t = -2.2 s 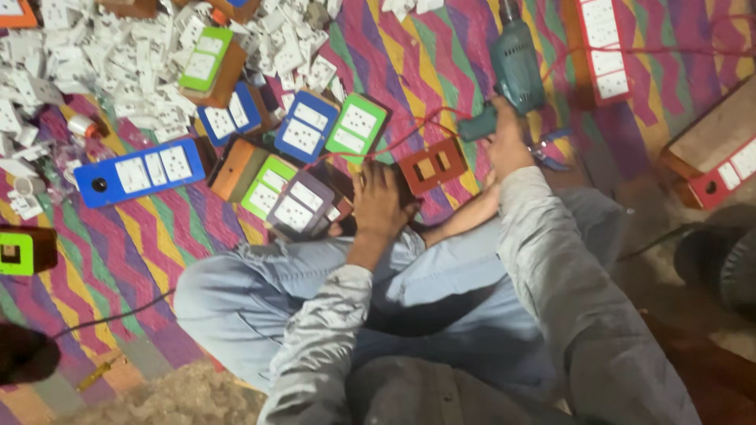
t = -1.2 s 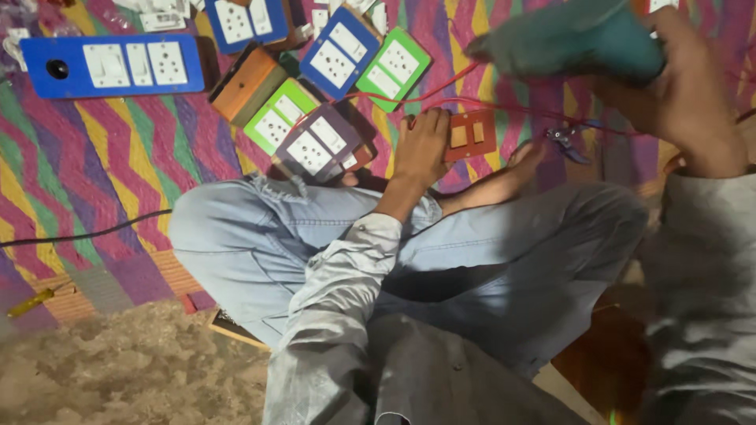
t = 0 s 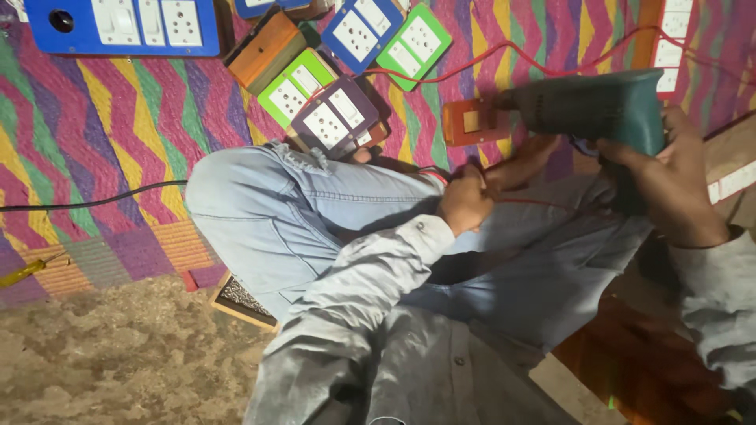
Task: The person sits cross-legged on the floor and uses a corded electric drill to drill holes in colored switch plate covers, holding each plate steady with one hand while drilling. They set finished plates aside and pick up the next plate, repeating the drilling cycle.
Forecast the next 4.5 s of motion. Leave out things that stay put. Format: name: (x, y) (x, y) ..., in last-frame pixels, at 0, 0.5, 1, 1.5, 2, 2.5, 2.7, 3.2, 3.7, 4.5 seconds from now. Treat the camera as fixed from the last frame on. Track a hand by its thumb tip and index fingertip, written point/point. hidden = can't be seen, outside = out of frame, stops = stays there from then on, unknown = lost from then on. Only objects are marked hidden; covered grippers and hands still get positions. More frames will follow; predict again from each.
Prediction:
dark green electric drill: (591, 109) (590, 111) (578, 109) (576, 100) (581, 107) (575, 107) (597, 88) (596, 105) (593, 97) (615, 111)
left hand: (496, 185)/(477, 179) (499, 194)/(480, 182) (485, 170)/(457, 118) (462, 147)/(453, 96) (457, 149)/(452, 102) (458, 139)/(455, 97) (461, 147)/(457, 102) (456, 141)/(456, 104) (460, 144)/(457, 101) (483, 112)/(487, 92)
right hand: (604, 143)/(632, 120) (600, 146)/(626, 128) (589, 144)/(626, 128) (589, 146)/(587, 133) (602, 150)/(601, 126) (598, 152)/(597, 114) (602, 137)/(598, 127) (614, 156)/(616, 142) (621, 146)/(618, 132) (602, 156)/(595, 143)

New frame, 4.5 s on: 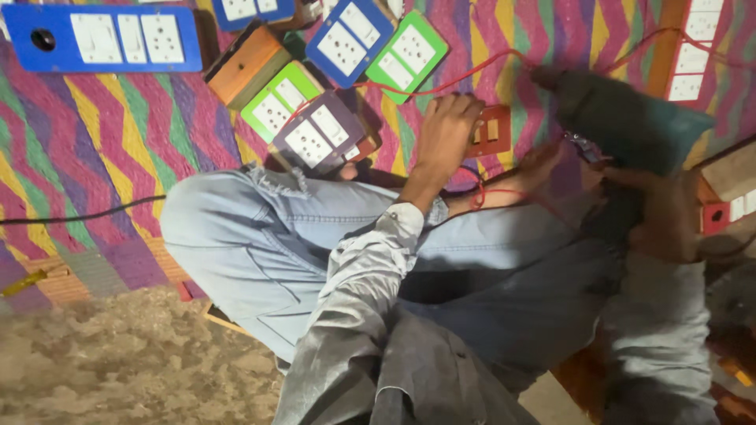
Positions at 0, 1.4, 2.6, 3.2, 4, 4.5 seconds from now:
dark green electric drill: (626, 122) (609, 160) (576, 150) (560, 144) (545, 119) (603, 114)
left hand: (482, 121)/(486, 100) (475, 158)/(465, 97) (483, 155)/(472, 94) (485, 153)/(477, 96) (482, 147)/(467, 92) (487, 136)/(474, 94)
right hand: (611, 170)/(604, 155) (604, 217)/(600, 194) (583, 209)/(580, 180) (577, 195)/(590, 162) (571, 168)/(583, 148) (610, 162)/(608, 142)

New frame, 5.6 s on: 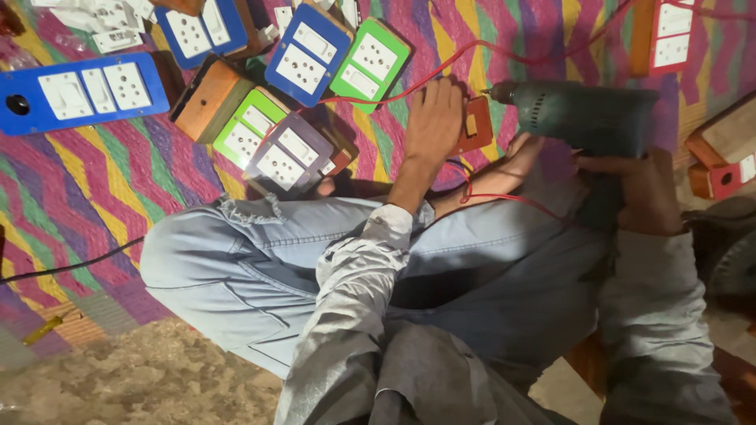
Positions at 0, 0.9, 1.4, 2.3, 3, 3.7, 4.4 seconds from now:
dark green electric drill: (585, 119) (586, 119) (579, 198) (556, 199) (557, 195) (558, 198) (547, 173)
left hand: (460, 99)/(454, 95) (459, 153)/(437, 108) (446, 161)/(437, 112) (443, 161)/(437, 112) (442, 161)/(436, 114) (442, 162)/(437, 115) (442, 157)/(442, 124)
right hand: (582, 161)/(579, 145) (586, 165)/(597, 114) (574, 259)/(579, 232) (554, 253)/(556, 234) (562, 254)/(557, 238) (557, 254)/(561, 238) (576, 227)/(591, 195)

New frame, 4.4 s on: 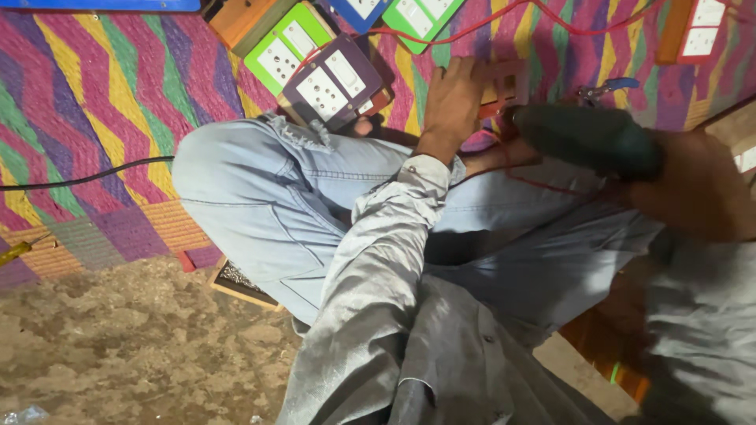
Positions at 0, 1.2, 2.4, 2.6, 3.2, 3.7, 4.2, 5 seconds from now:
dark green electric drill: (587, 139) (599, 135) (610, 132) (604, 136) (609, 129) (616, 138) (611, 135) (680, 109)
red-orange switch plate with cutouts: (493, 89) (497, 88) (499, 85) (502, 84) (505, 84) (507, 83) (503, 83) (499, 83)
left hand: (474, 117)/(483, 80) (486, 112)/(485, 76) (489, 114)/(488, 74) (489, 110)/(491, 76) (481, 96)/(486, 72) (485, 96)/(490, 70) (484, 118)/(489, 66) (493, 112)/(506, 102)
right hand: (609, 194)/(626, 165) (618, 186)/(638, 181) (623, 192)/(634, 177) (614, 187)/(621, 168) (617, 179)/(623, 160) (619, 183)/(623, 164) (620, 185)/(624, 166) (653, 164)/(651, 153)

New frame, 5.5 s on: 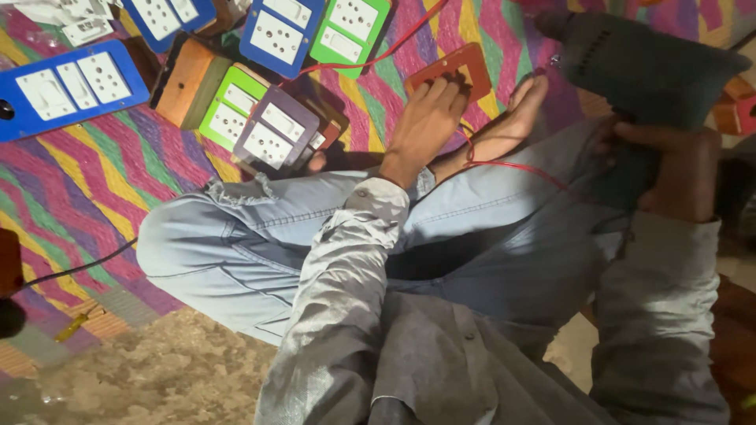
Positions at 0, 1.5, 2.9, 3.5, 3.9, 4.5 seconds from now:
dark green electric drill: (644, 73) (553, 118) (544, 114) (536, 122) (541, 119) (539, 115)
red-orange switch plate with cutouts: (449, 80) (435, 63) stops
left hand: (453, 111)/(458, 99) (432, 99)/(420, 53) (446, 84)/(411, 43) (431, 82)/(411, 40) (439, 84)/(412, 41) (445, 81)/(409, 41)
right hand: (621, 143)/(616, 123) (564, 185)/(568, 166) (557, 172)/(565, 157) (544, 178)/(560, 163) (551, 176)/(561, 162) (556, 172)/(570, 157)

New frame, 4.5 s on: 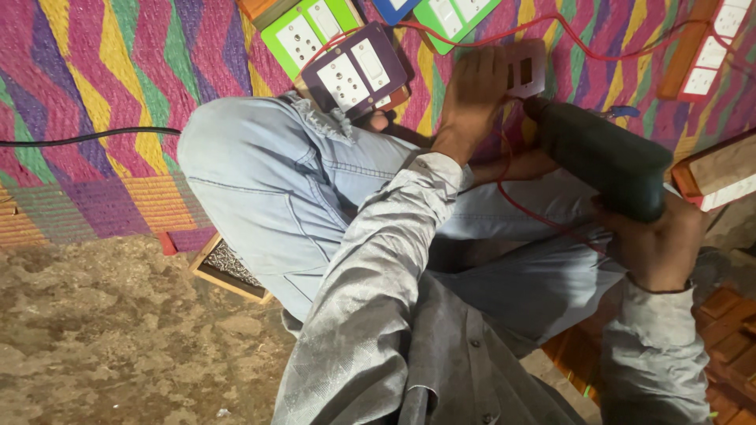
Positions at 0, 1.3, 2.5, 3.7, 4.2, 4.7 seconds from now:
dark green electric drill: (602, 155) (572, 163) (633, 135) (680, 147) (682, 151) (686, 152)
left hand: (509, 94)/(499, 43) (499, 79)/(501, 36) (499, 74)/(505, 56) (511, 103)/(525, 92) (516, 97)/(519, 83) (520, 93)/(516, 86)
right hand: (601, 208)/(615, 199) (585, 219)/(603, 190) (619, 176)/(618, 159) (657, 189)/(650, 175) (659, 199)/(652, 184) (661, 195)/(659, 179)

